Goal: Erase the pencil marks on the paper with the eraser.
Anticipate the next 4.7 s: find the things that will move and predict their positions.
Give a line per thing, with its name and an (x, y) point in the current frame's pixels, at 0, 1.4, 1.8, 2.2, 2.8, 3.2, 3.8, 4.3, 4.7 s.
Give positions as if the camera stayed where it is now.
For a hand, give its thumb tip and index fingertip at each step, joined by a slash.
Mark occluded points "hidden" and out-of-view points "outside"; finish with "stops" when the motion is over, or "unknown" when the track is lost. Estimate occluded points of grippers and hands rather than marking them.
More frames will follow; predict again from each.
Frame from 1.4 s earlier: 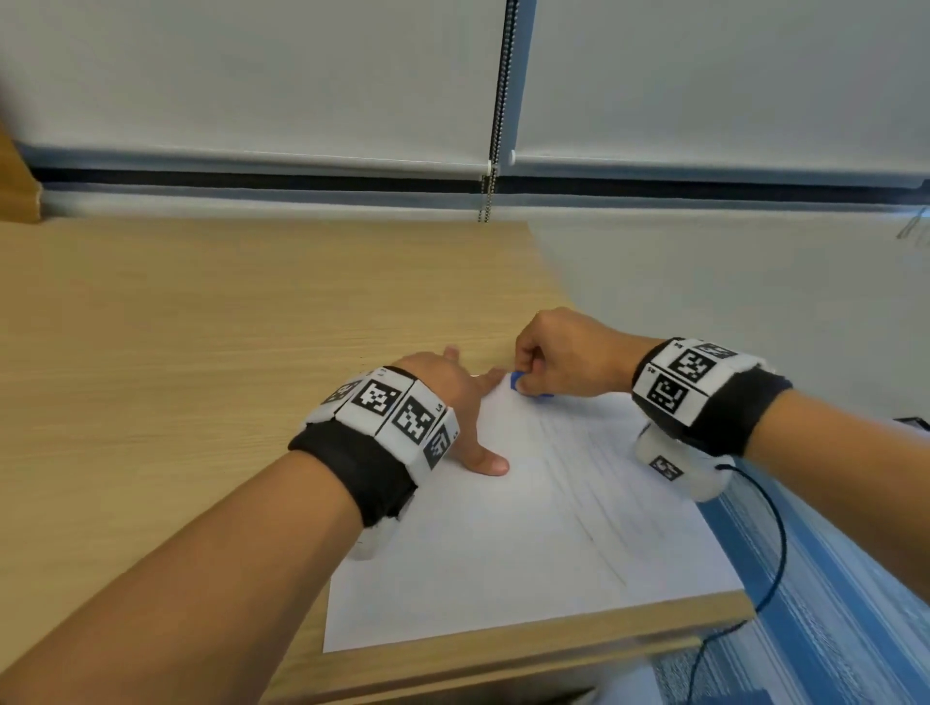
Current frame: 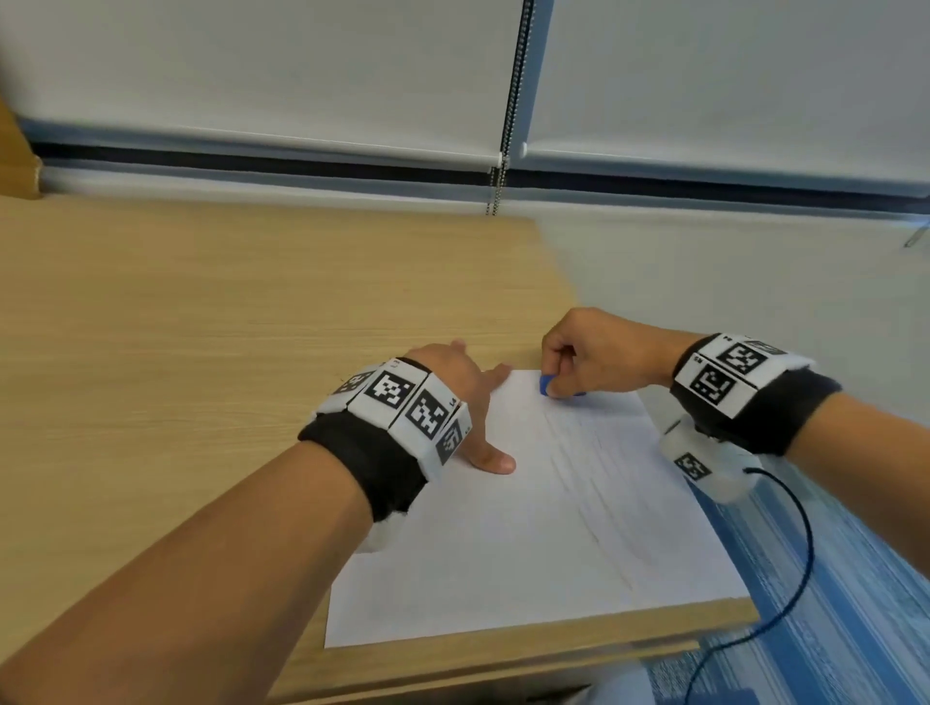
small blue eraser: (548, 385) (547, 426) (531, 394) (543, 422) (554, 409) (566, 414) (545, 378) (560, 454) (550, 433)
left hand: (512, 463)/(511, 354) (509, 470)/(508, 358) (510, 468)/(510, 357) (510, 468)/(509, 357) (508, 469)/(507, 358) (510, 471)/(528, 377) (518, 497)/(532, 375) stops
right hand: (547, 393)/(553, 388) (547, 436)/(544, 425) (533, 409)/(535, 399) (544, 435)/(541, 424) (555, 420)/(555, 411) (554, 416)/(557, 409) (548, 384)/(548, 382) (561, 461)/(559, 450) (550, 447)/(551, 436)

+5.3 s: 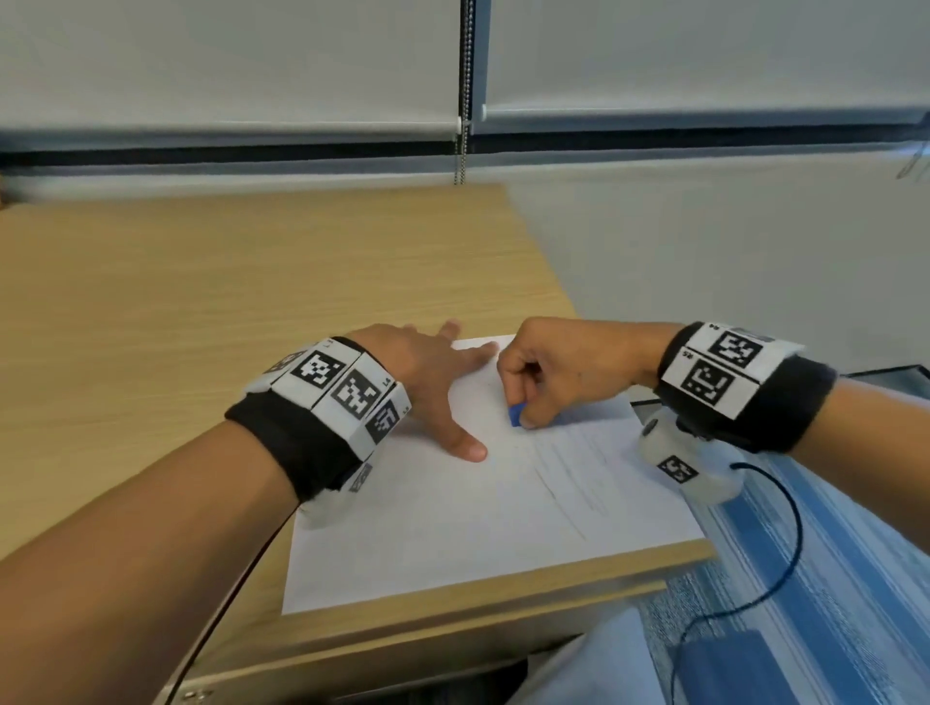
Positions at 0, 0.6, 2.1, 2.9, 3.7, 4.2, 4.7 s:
small blue eraser: (517, 414) (527, 443) (554, 494) (547, 495) (541, 443) (526, 391) (545, 459)
left hand: (480, 462)/(494, 343) (479, 463)/(493, 344) (514, 521)/(524, 379) (511, 531)/(518, 376) (514, 532)/(495, 361) stops
right hand: (519, 427)/(518, 417) (527, 457)/(524, 448) (550, 500)/(544, 488) (545, 506)/(539, 496) (532, 453)/(531, 442) (518, 399)/(519, 390) (538, 465)/(535, 456)

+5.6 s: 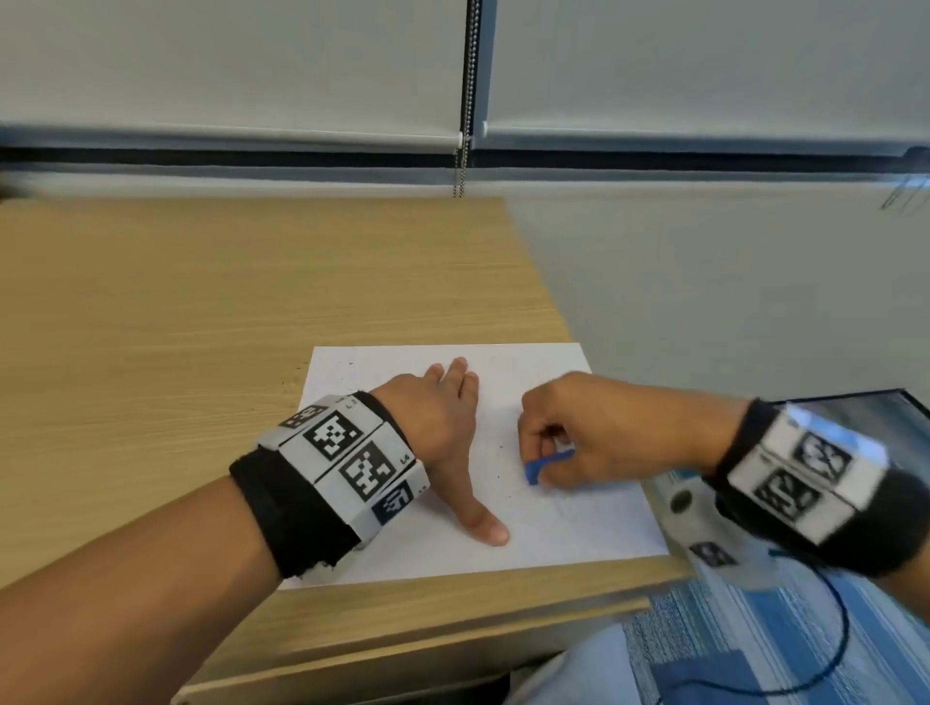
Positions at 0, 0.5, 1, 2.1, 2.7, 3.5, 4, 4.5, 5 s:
small blue eraser: (542, 465) (580, 510) (607, 529) (606, 527) (607, 525) (601, 524) (597, 524) (603, 522) (571, 368)
left hand: (495, 538)/(474, 365) (479, 529)/(487, 404) (485, 600)/(515, 454) (546, 465)/(536, 377) (543, 502)/(552, 408) (475, 491)/(458, 391) (478, 505)/(473, 404) (494, 478)/(507, 377) (477, 480)/(485, 356)
right hand: (536, 474)/(527, 469) (565, 532)/(553, 506) (595, 552)/(579, 502) (589, 553)/(581, 514) (594, 552)/(583, 512) (578, 553)/(578, 525) (581, 548)/(581, 497) (589, 546)/(586, 520) (558, 371)/(551, 369)

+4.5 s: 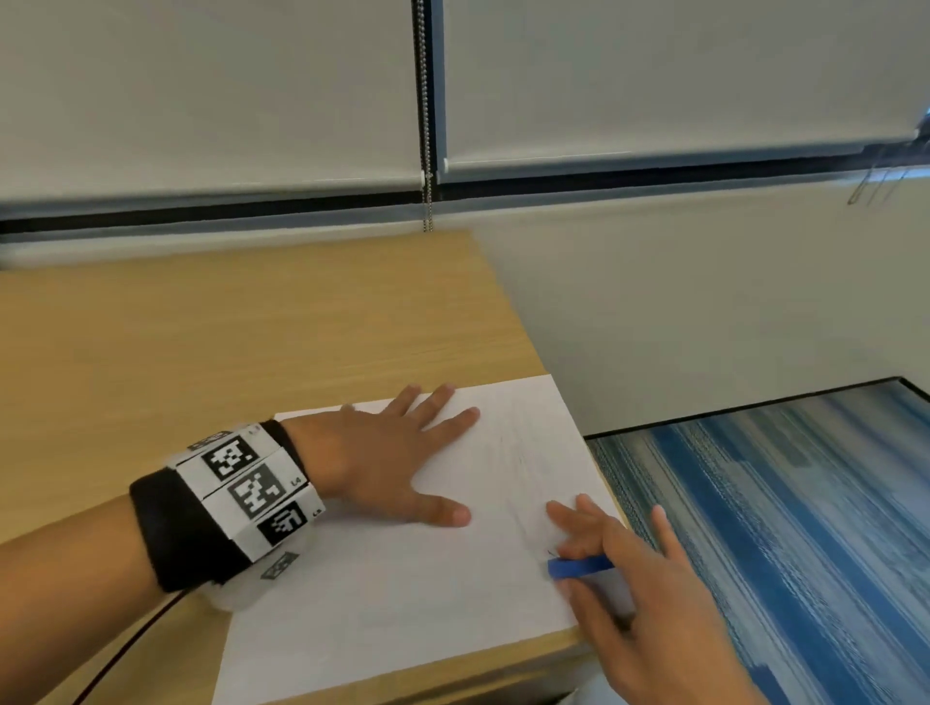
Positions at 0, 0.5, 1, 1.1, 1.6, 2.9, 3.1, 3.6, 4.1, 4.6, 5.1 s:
small blue eraser: (577, 565) (533, 404) (488, 405) (485, 403) (489, 394) (468, 408) (466, 432) (469, 405) (484, 441) (476, 418) (479, 407)
left hand: (466, 525)/(477, 414) (448, 528)/(454, 394) (441, 532)/(457, 392) (440, 532)/(456, 392) (439, 533)/(457, 393) (449, 536)/(458, 400) stops
right hand: (565, 592)/(558, 565) (521, 409)/(513, 407) (489, 406)/(483, 405) (486, 404)/(482, 402) (489, 401)/(489, 398) (463, 412)/(469, 408) (464, 441)/(462, 433) (468, 412)/(472, 407) (470, 448)/(474, 440) (475, 425)/(483, 422) (479, 415)/(484, 411)

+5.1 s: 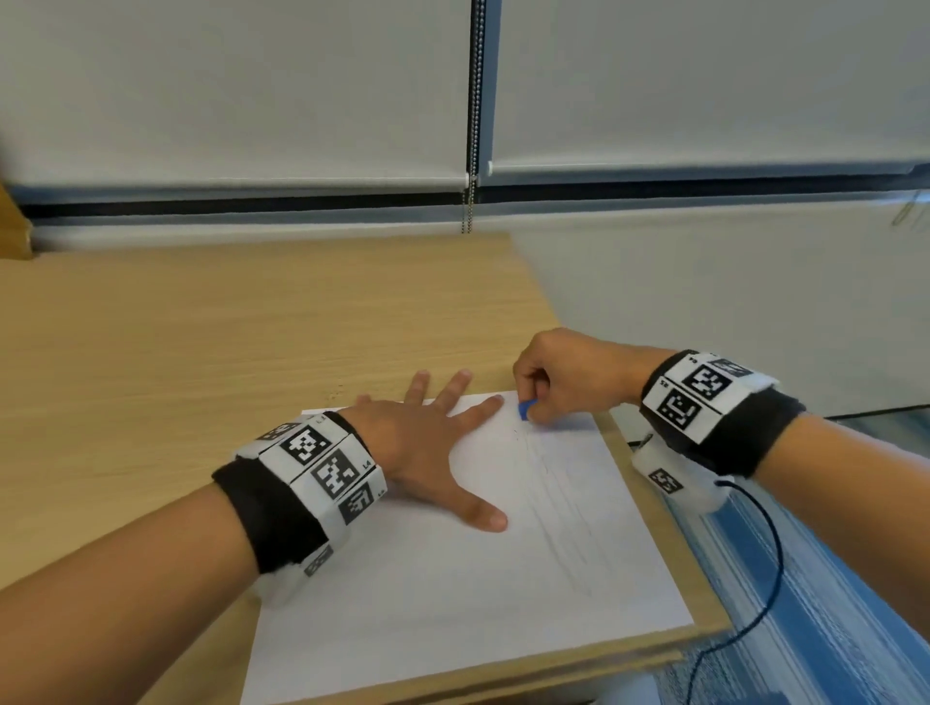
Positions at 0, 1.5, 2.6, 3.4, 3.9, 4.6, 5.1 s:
small blue eraser: (526, 408) (533, 441) (544, 437) (529, 415) (555, 507) (553, 493) (557, 546)
right hand: (525, 416)/(531, 413) (514, 441)/(513, 439) (527, 425)/(534, 424) (509, 409)/(517, 404) (535, 500)/(535, 496) (534, 491)/(538, 490) (537, 538)/(536, 535)

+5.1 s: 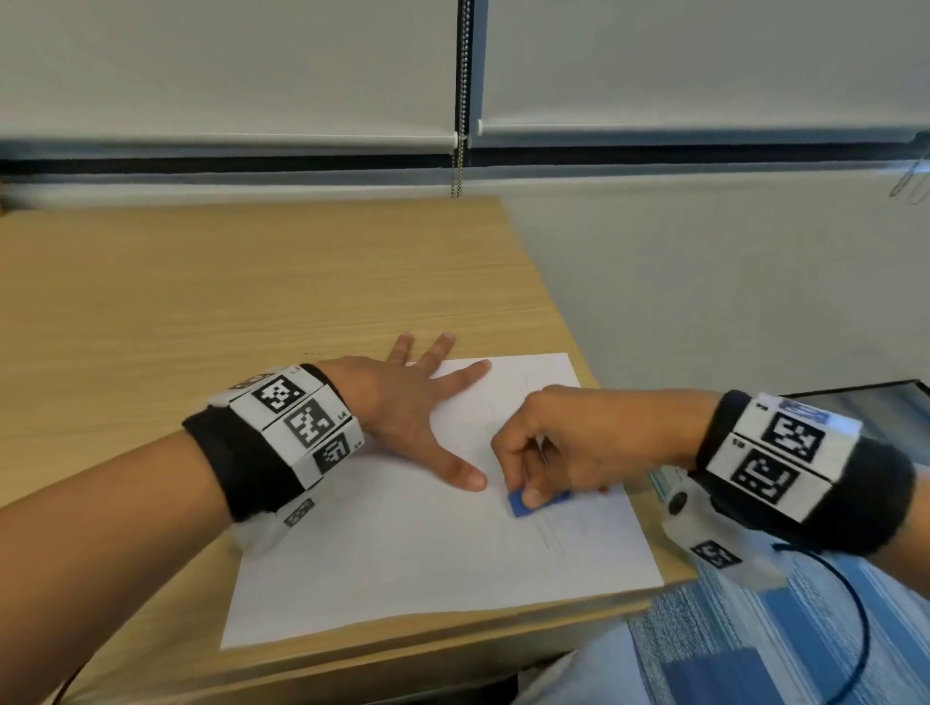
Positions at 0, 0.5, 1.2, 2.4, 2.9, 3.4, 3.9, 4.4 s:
small blue eraser: (533, 500) (541, 467) (542, 517) (574, 529) (538, 417) (525, 392) (538, 432) (532, 393)
left hand: (479, 497)/(484, 367) (479, 492)/(485, 364) (495, 583)/(525, 419) (499, 568)/(511, 396) (494, 572)/(490, 389) stops
right hand: (514, 493)/(513, 490) (521, 460)/(522, 458) (530, 512)/(526, 507) (556, 525)/(550, 523) (519, 413)/(523, 407) (509, 390)/(511, 387) (520, 422)/(520, 419) (516, 387)/(518, 383)

